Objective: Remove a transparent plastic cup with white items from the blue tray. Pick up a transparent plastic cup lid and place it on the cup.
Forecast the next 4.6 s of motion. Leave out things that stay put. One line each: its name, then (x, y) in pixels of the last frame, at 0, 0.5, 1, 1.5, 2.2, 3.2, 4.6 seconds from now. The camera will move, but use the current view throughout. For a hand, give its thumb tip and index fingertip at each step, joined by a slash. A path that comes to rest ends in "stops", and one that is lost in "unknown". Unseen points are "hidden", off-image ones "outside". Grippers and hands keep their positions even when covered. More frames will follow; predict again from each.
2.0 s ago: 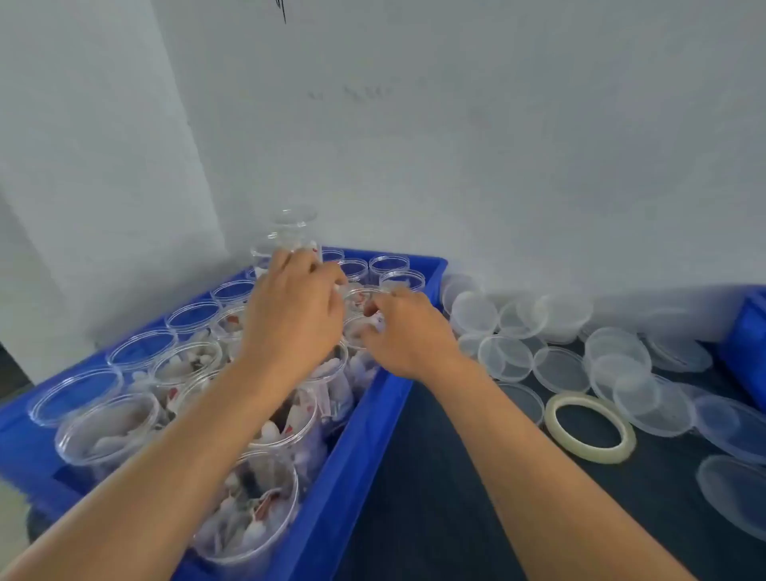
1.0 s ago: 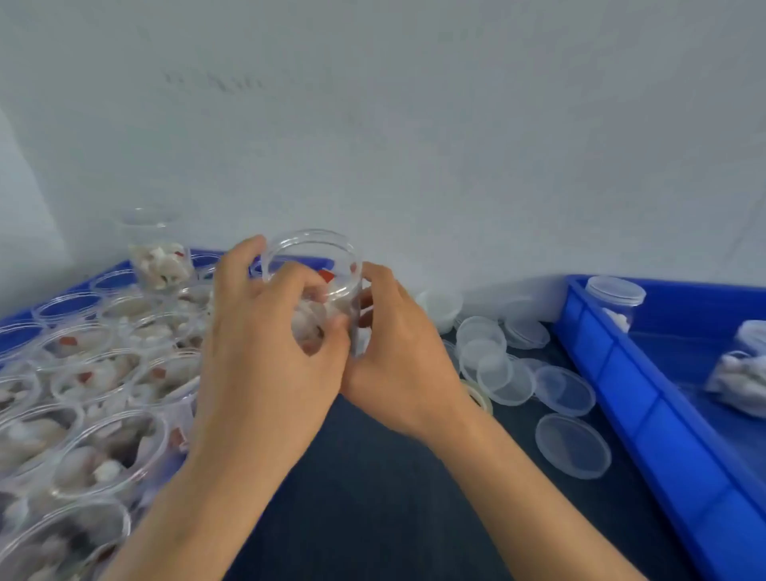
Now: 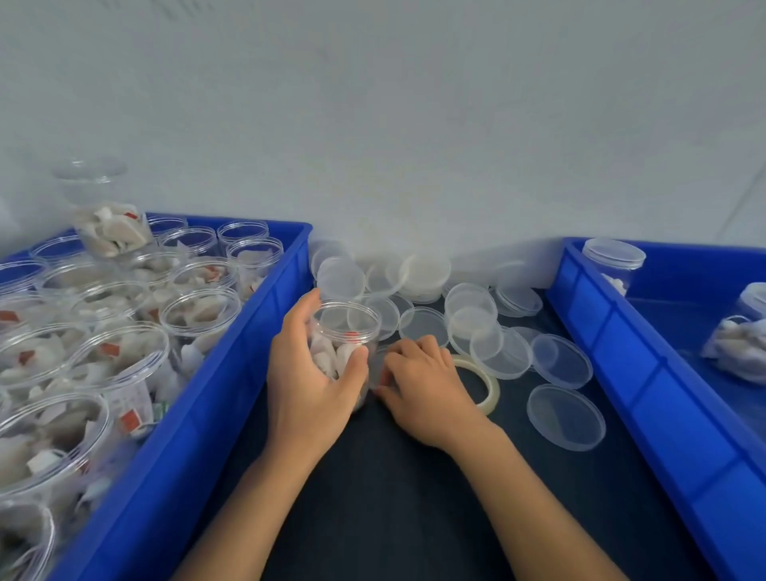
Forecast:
clear plastic cup with white sachets: (342, 353) (376, 346) (391, 353) (383, 361) (382, 364) stops
translucent round plastic lid: hidden (439, 281) (405, 323) (390, 322) (390, 323) (388, 327) (379, 326)
left hand: (364, 350)/(324, 292) (397, 363)/(345, 290) (421, 377)/(374, 300) (406, 354)/(374, 305) (404, 353)/(368, 305) (407, 374)/(374, 308) (405, 365)/(365, 312)
right hand: (374, 386)/(385, 379) (482, 239)/(464, 242) (420, 288)/(412, 295) (374, 326)/(390, 281) (374, 337)/(380, 291) (365, 348)/(374, 288) (407, 289)/(407, 279)

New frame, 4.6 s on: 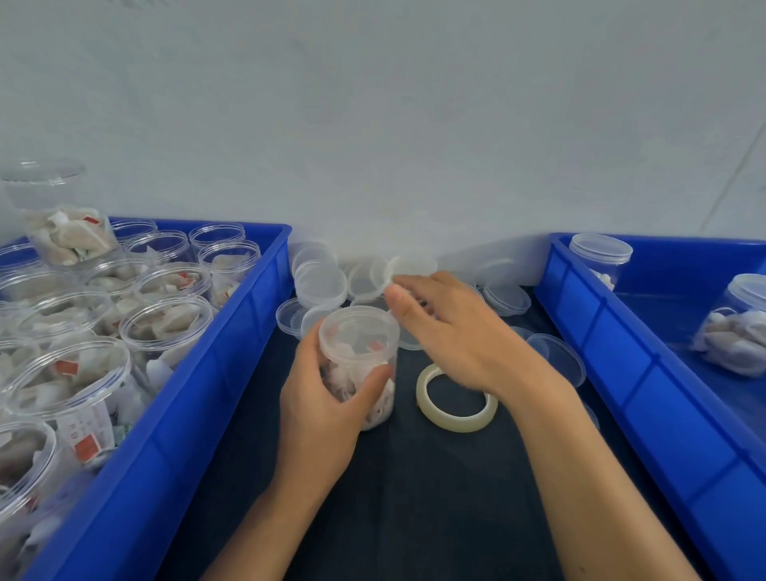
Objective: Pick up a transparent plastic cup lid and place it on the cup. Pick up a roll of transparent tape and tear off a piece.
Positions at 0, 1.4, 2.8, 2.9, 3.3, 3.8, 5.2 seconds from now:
clear plastic cup with white sachets: (359, 373) (357, 365) (357, 365) (357, 365) (357, 365) (358, 369) (379, 406)
translucent round plastic lid: (359, 332) (354, 330) (354, 330) (354, 330) (354, 330) (357, 329) (385, 346)
roll of transparent tape: (456, 397) (439, 328) (452, 361) (428, 369) (424, 383) (428, 384) (440, 359)
left hand: (389, 373)/(345, 317) (404, 365)/(389, 339) (379, 380)/(391, 395) (364, 380)/(376, 391) (364, 379)/(363, 383) (387, 380)/(362, 323) (385, 355)/(375, 337)
right hand: (387, 291)/(389, 280) (424, 391)/(405, 354) (410, 373)/(404, 368) (398, 383)/(392, 384) (404, 381)/(400, 378) (404, 379)/(408, 379) (427, 358)/(436, 355)

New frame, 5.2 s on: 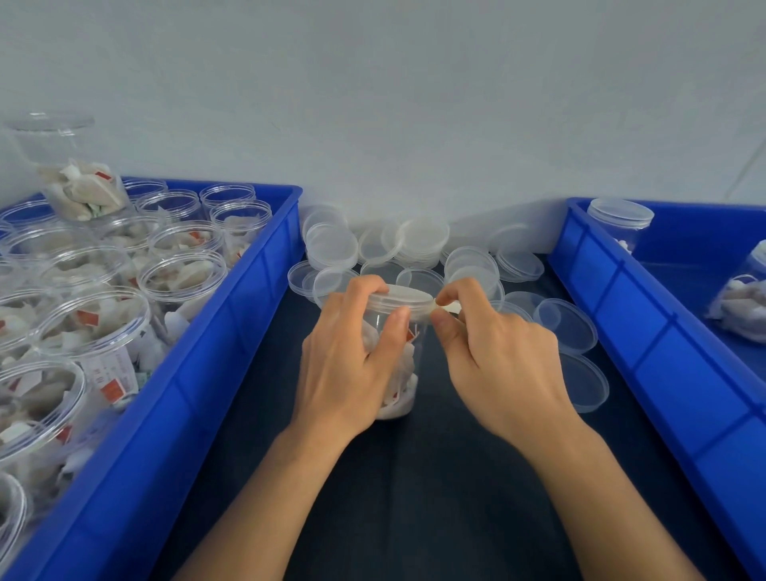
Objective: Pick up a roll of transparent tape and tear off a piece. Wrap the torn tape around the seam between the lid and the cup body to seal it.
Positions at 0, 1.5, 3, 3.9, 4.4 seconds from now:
clear plastic cup with white sachets: (393, 357) (391, 368) (390, 359) (378, 343) (384, 355)
left hand: (399, 307)/(388, 291) (379, 297)/(385, 291) (388, 304)/(384, 278) (400, 304)/(361, 272) (394, 311)/(373, 296)
right hand: (441, 310)/(449, 310) (443, 322)/(422, 294) (441, 318)/(427, 300) (431, 319)/(419, 292) (426, 325)/(422, 315)

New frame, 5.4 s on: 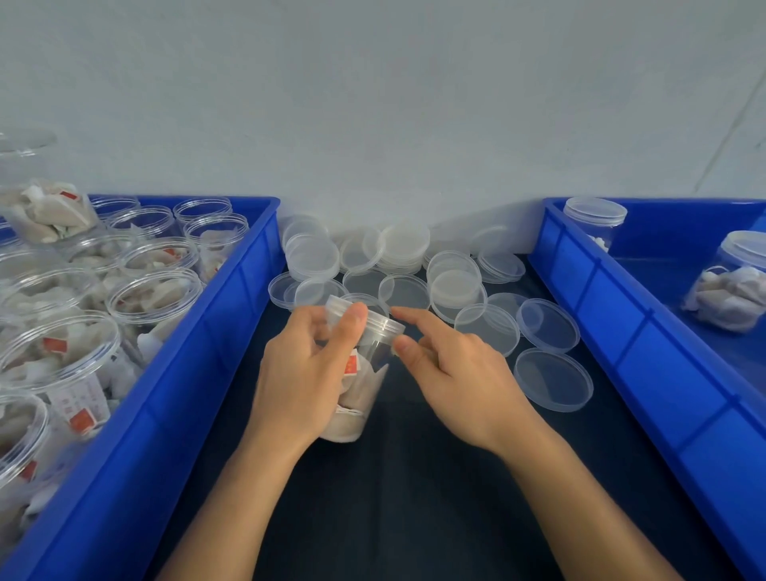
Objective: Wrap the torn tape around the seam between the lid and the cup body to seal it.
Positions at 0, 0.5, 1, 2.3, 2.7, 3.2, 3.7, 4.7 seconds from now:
clear plastic cup with white sachets: (354, 374) (353, 374) (353, 377) (353, 375) (362, 383) (363, 381) (361, 389) (352, 392)
roll of transparent tape: hidden (427, 354) hidden hidden hidden (414, 335) hidden hidden
left hand: (353, 306)/(348, 322) (382, 327)/(340, 282) (364, 318)/(343, 280) (369, 315)/(335, 282) (360, 316)/(352, 297) (391, 333)/(350, 282) (379, 330)/(357, 304) (359, 320)/(357, 316)
right hand: (402, 334)/(390, 307) (400, 337)/(385, 311) (411, 334)/(394, 305) (405, 332)/(387, 314) (402, 332)/(391, 320) (406, 335)/(385, 309) (413, 338)/(392, 317) (404, 339)/(387, 326)

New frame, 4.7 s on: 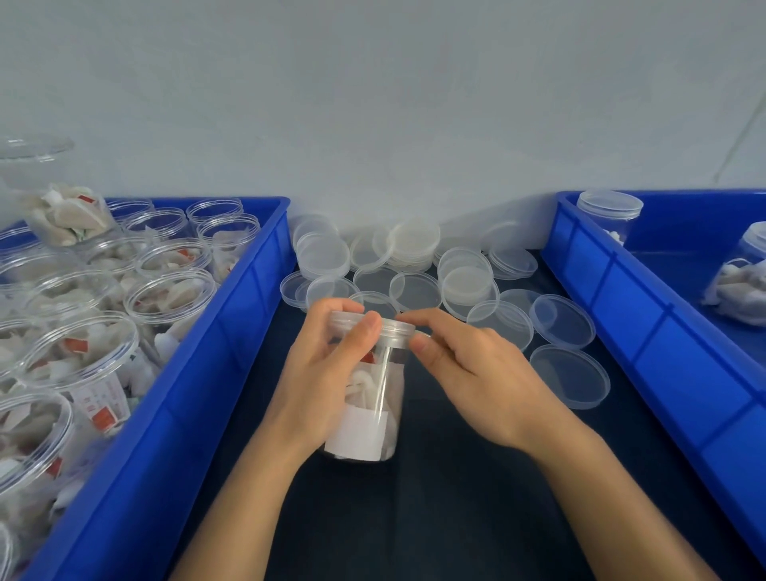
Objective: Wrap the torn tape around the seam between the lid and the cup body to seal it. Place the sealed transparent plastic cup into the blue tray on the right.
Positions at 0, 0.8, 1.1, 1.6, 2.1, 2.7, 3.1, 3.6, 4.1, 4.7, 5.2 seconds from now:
clear plastic cup with white sachets: (366, 389) (366, 382) (366, 385) (362, 369) (358, 384) (354, 391) (311, 370) (354, 398) (356, 391) (395, 328) (610, 163)
translucent round plastic lid: (371, 326) (372, 319) (372, 322) (368, 316) (365, 323) (359, 327) (308, 296) (356, 332) (361, 329) (390, 281) (598, 112)
roll of transparent tape: hidden (425, 333) (434, 335) (423, 345) (436, 349) (434, 351) (499, 324) (430, 370) (427, 380) (435, 390) (435, 390)
left hand: (372, 317)/(370, 314) (393, 329)/(362, 281) (396, 336)/(364, 297) (403, 343)/(357, 281) (396, 346)/(357, 303) (385, 349)/(354, 313) (284, 297)/(358, 320) (371, 339)/(359, 323) (365, 333)/(354, 320) (414, 301)/(381, 246) (616, 118)/(586, 97)
right hand: (418, 336)/(400, 324) (416, 335)/(397, 320) (409, 338)/(426, 321) (410, 342)/(430, 389) (408, 341)/(469, 371) (411, 344)/(473, 366) (519, 299)/(555, 342) (409, 367)/(464, 384) (401, 408)/(438, 418) (383, 338)/(373, 252) (588, 149)/(595, 75)

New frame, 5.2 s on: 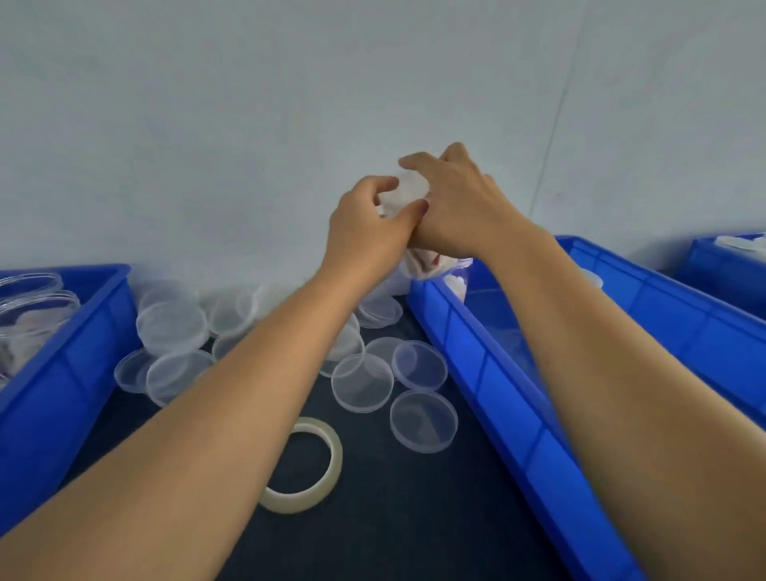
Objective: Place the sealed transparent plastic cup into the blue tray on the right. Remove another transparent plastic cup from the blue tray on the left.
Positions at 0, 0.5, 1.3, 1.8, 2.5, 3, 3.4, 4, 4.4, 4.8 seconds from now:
clear plastic cup with white sachets: (419, 234) (468, 290) stops
translucent round plastic lid: (405, 192) (457, 257) (467, 275) stops
clear plastic cup with white sachets: outside outside outside outside outside outside (185, 289) (143, 401) (143, 402) (196, 400)
translucent round plastic lid: hidden hidden hidden hidden hidden hidden hidden (253, 369) (244, 356) (246, 350)
left hand: (417, 197)/(397, 178) (466, 268)/(469, 266) (296, 355)/(312, 354) (208, 379)/(221, 366) outside outside (174, 281)/(161, 279) (171, 421)/(141, 423) (166, 419)/(139, 406) (237, 414)/(137, 362)
right hand: (398, 223)/(402, 160) (455, 282)/(467, 267) (344, 306)/(308, 294) (233, 394)/(226, 386) outside outside (174, 344)/(229, 294) (205, 443)/(217, 408) (233, 392)/(258, 384) (261, 371)/(254, 307)

